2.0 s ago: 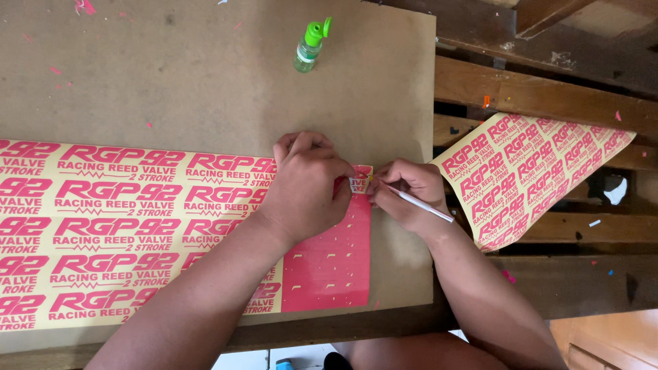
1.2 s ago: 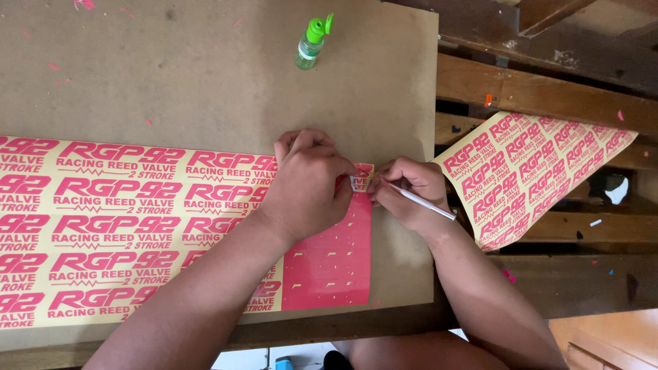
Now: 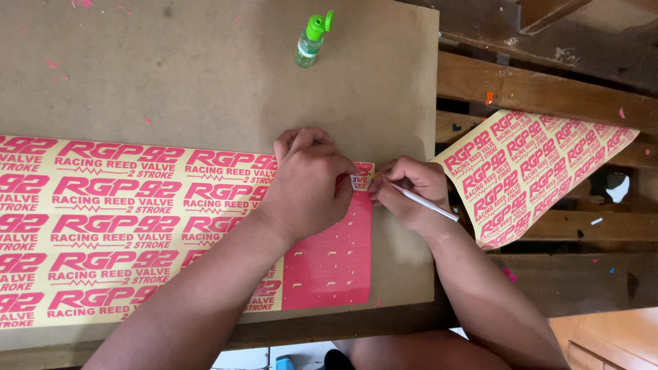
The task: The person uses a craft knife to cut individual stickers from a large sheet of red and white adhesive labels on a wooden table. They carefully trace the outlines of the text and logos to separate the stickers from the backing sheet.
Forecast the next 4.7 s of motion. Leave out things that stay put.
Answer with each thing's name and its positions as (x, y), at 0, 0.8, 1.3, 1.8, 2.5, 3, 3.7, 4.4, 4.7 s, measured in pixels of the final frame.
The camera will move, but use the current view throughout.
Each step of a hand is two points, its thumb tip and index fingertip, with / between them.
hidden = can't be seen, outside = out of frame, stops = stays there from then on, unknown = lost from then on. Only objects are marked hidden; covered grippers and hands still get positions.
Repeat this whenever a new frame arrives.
silver craft knife: (419, 200) (419, 200) (417, 202) (418, 203) (425, 200) (425, 199) (407, 201) (390, 191) (390, 191)
right hand: (370, 182)/(377, 191) (372, 181)/(378, 187) (373, 182)/(378, 187) (371, 182)/(375, 188) (382, 177)/(387, 184) (383, 177)/(386, 184) (385, 166)/(382, 168) (358, 173)/(371, 161) (358, 176)/(372, 162)

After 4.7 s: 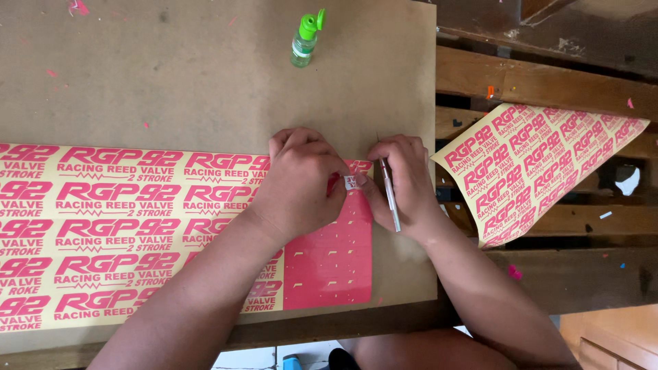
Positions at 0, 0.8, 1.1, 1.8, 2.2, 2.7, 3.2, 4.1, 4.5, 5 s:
left hand: (338, 183)/(344, 178) (334, 182)/(342, 178) (334, 184)/(340, 179) (333, 184)/(339, 180) (332, 185)/(338, 180) (330, 184)/(339, 178) (335, 183)/(341, 177) (349, 194)/(355, 174) (348, 189)/(355, 170) (342, 189)/(346, 179)

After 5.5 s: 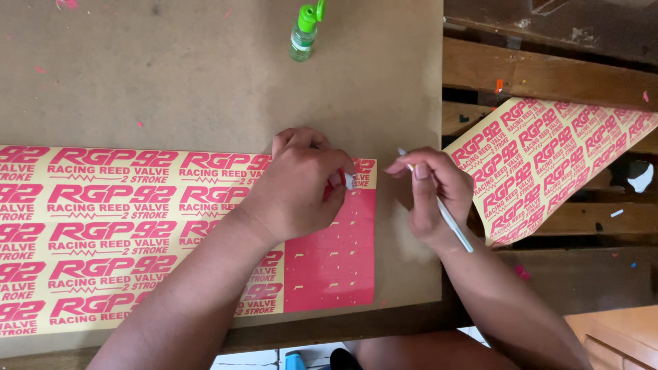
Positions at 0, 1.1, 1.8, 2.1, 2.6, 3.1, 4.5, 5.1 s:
silver craft knife: (439, 203) (420, 202) stops
right hand: (419, 166)/(398, 163) (374, 181)/(379, 187) stops

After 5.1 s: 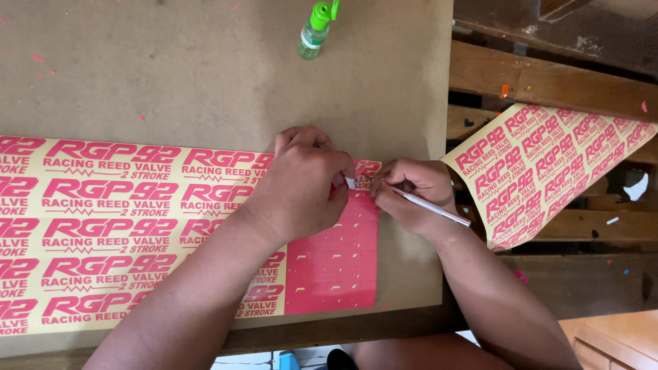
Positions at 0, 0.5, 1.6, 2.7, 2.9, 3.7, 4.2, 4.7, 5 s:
silver craft knife: (426, 205) (424, 204) (424, 203) (429, 206) (412, 210) (390, 198) stops
right hand: (377, 185)/(382, 189) (375, 185)/(383, 192) (375, 186)/(382, 192) (396, 171)/(386, 169) (376, 170)/(380, 171) (364, 176)/(373, 167) stops

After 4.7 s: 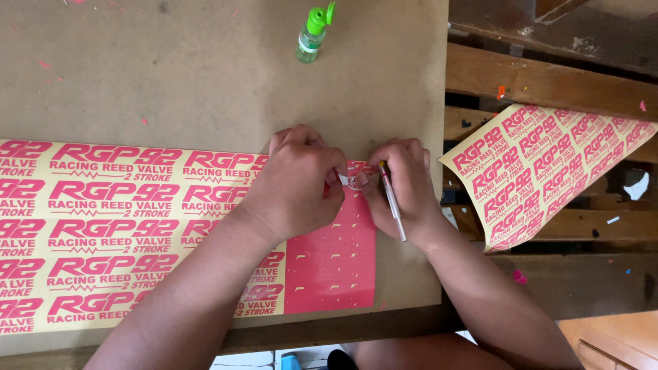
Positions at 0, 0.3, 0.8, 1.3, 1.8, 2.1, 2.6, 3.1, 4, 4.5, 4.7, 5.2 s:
silver craft knife: (391, 195) (390, 196) (396, 194) (387, 195) (389, 196) (388, 200) (377, 204) (380, 200) (385, 191) (388, 195) (387, 196) (374, 198)
left hand: (332, 188)/(339, 178) (332, 190)/(339, 181) (330, 187)/(337, 180) (327, 187)/(335, 179) (325, 188)/(334, 179) (325, 188)/(333, 180) (322, 188)/(330, 179) stops
right hand: (360, 176)/(371, 165) (358, 176)/(371, 164) (363, 175)/(378, 162) (360, 176)/(372, 166) (357, 177)/(371, 167) (360, 175)/(371, 170) (356, 175)/(363, 172) (359, 175)/(367, 169) (351, 177)/(370, 160) (370, 158)/(377, 162) (368, 164)/(367, 178) (358, 170)/(369, 176)

